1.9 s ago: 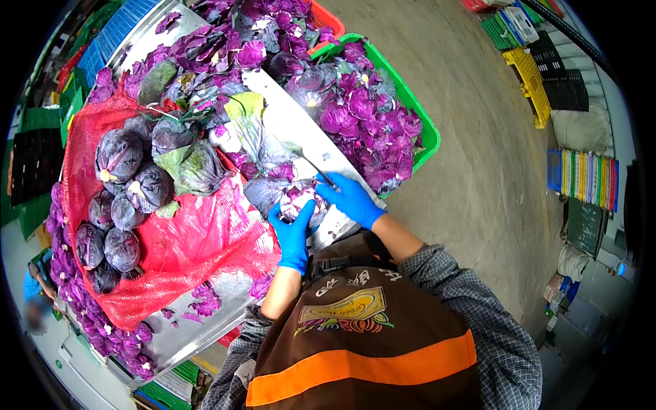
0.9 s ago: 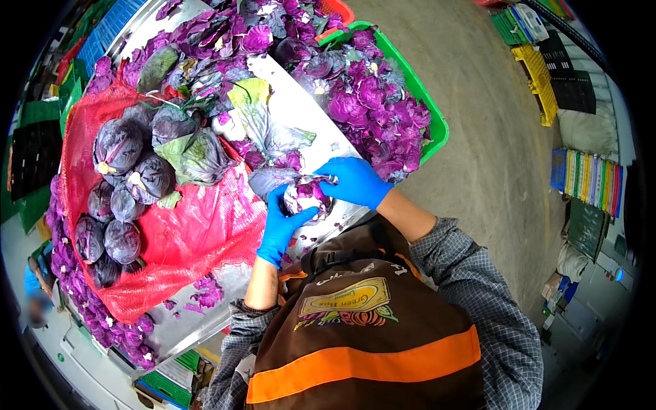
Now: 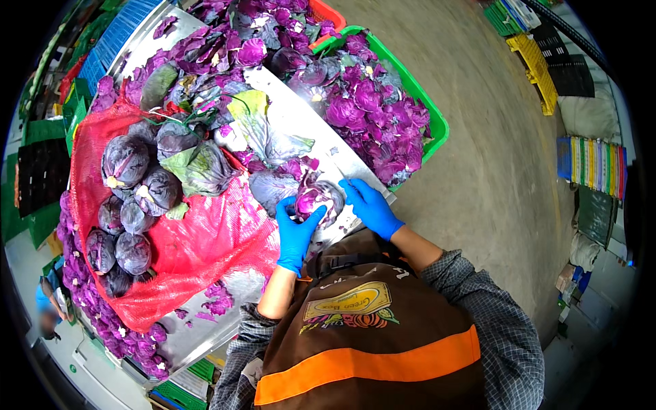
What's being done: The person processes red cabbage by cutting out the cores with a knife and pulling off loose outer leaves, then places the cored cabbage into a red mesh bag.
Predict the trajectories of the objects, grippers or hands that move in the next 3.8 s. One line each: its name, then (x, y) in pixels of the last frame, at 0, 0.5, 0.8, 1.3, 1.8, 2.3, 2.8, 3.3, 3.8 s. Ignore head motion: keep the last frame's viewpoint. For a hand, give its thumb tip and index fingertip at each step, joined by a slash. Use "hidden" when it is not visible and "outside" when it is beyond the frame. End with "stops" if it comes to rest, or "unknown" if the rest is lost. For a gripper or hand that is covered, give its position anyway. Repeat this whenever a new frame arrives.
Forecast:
curved knife: (338, 186) (319, 189) (324, 187) (344, 147) (335, 166) (332, 163) (332, 182) (341, 170) (351, 161)
left hand: (322, 210)/(294, 195) (322, 205)/(299, 188) (325, 206)/(303, 189) (320, 207)/(302, 193) (328, 199)/(304, 200) (337, 200)/(307, 185) (334, 196)/(308, 191) (338, 191)/(309, 186) (330, 200)/(310, 185)
right hand: (344, 190)/(342, 185) (336, 198)/(333, 178) (332, 196)/(330, 180) (340, 159)/(346, 156) (341, 195)/(344, 183) (337, 194)/(347, 182) (343, 193)/(345, 172) (351, 179)/(352, 169) (348, 168)/(356, 160)

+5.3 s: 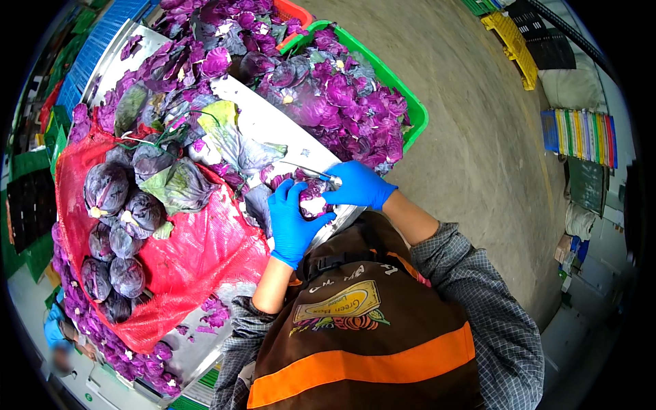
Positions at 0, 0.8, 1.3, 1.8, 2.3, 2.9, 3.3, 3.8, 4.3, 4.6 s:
red cabbage head: (313, 197) (308, 191) (317, 198) (310, 200) (305, 197) (303, 191) (299, 190) (299, 183) (301, 187) (306, 182)
curved knife: (308, 170) (324, 165) (314, 170) (352, 147) (317, 175) (314, 163) (318, 158) (318, 170) (321, 143) (331, 131)
left hand: (330, 216)/(305, 185) (326, 206)/(292, 181) (334, 217)/(312, 186) (325, 220)/(300, 185) (320, 213)/(291, 185) (320, 207)/(285, 186) (316, 204)/(282, 181) (307, 194)/(283, 172) (303, 199)/(283, 171) (315, 207)/(292, 167)
right hand: (326, 197)/(326, 183) (328, 183)/(328, 170) (330, 199)/(339, 186) (337, 169)/(340, 172) (317, 172)/(324, 173) (321, 191)/(322, 183) (317, 178)/(317, 170) (312, 184)/(308, 157) (323, 154)/(328, 155) (321, 154)/(325, 136)

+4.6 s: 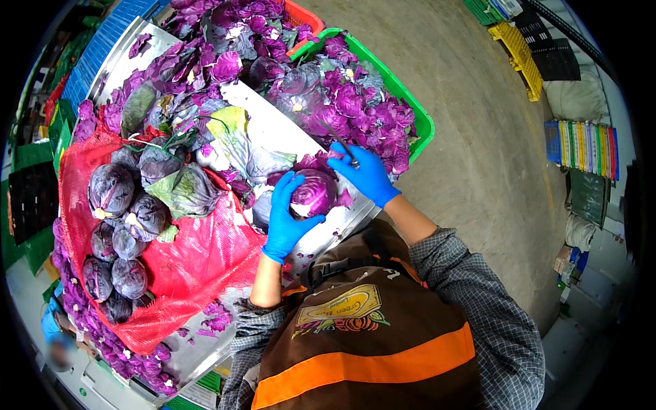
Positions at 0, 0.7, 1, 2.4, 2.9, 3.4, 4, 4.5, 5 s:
red cabbage head: (313, 193) (322, 201) (324, 202) (314, 199) (315, 197) (298, 186) (313, 201) (325, 202) (331, 197)
curved knife: (339, 142) (329, 169) (327, 173) (336, 148) (339, 156) (331, 157) (330, 165) (330, 175) (345, 159)
left hand: (321, 217)/(299, 177) (337, 217)/(298, 190) (341, 219)/(304, 188) (322, 206)/(295, 186) (324, 208)/(296, 182) (322, 199)/(277, 171) (336, 224)/(294, 183) (343, 219)/(310, 183) (346, 210)/(311, 179)
right hand: (329, 165)/(332, 147) (332, 195)/(337, 187) (339, 192)/(348, 191) (330, 178)/(333, 159) (333, 173)/(335, 169) (321, 175)/(328, 169) (324, 197)/(331, 189) (335, 200)/(335, 188) (345, 183)/(349, 181)

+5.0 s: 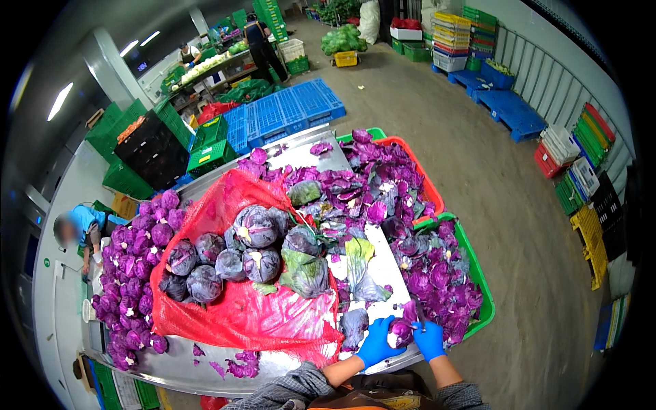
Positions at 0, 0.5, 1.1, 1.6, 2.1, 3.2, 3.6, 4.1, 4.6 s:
red cabbage head: (400, 333) (396, 330) (398, 328) (399, 328) (396, 330) (388, 325) (392, 327) (395, 327) (382, 327)
curved knife: (420, 314) (414, 311) (414, 321) (421, 314) (413, 322) (420, 300) (408, 306) (417, 311) (392, 320)
left hand: (404, 348)/(393, 315) (390, 346)/(406, 311) (402, 343)/(392, 308) (401, 343)/(394, 308) (397, 346)/(390, 312) (394, 342)/(381, 305) (392, 346)/(391, 310) (394, 345)/(395, 312) (382, 346)/(378, 310)
right hand: (412, 330)/(415, 331) (412, 322)/(412, 324) (417, 328)/(418, 317) (421, 322)/(419, 319) (410, 324)/(410, 321) (409, 317)/(414, 312) (400, 330)/(406, 322) (410, 324)/(411, 324) (392, 328)/(397, 323)

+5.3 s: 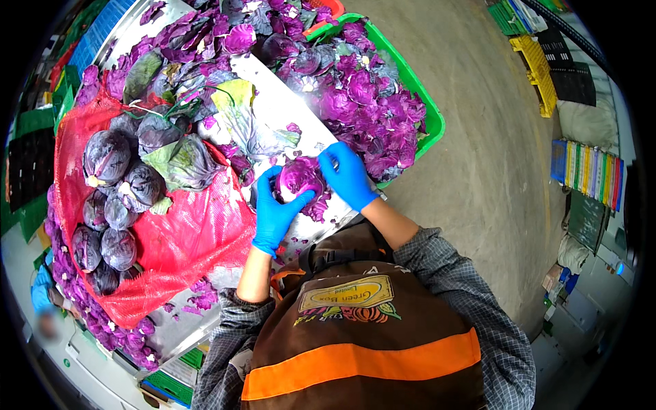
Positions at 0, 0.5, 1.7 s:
red cabbage head: (300, 181) (304, 193) (308, 194)
curved knife: (329, 157) (316, 170) (329, 159)
left hand: (309, 196)/(276, 166) (318, 210)/(293, 176) (323, 214)/(296, 183)
right hand: (321, 158)/(326, 156) (310, 175)/(318, 171) (325, 190)/(329, 184)

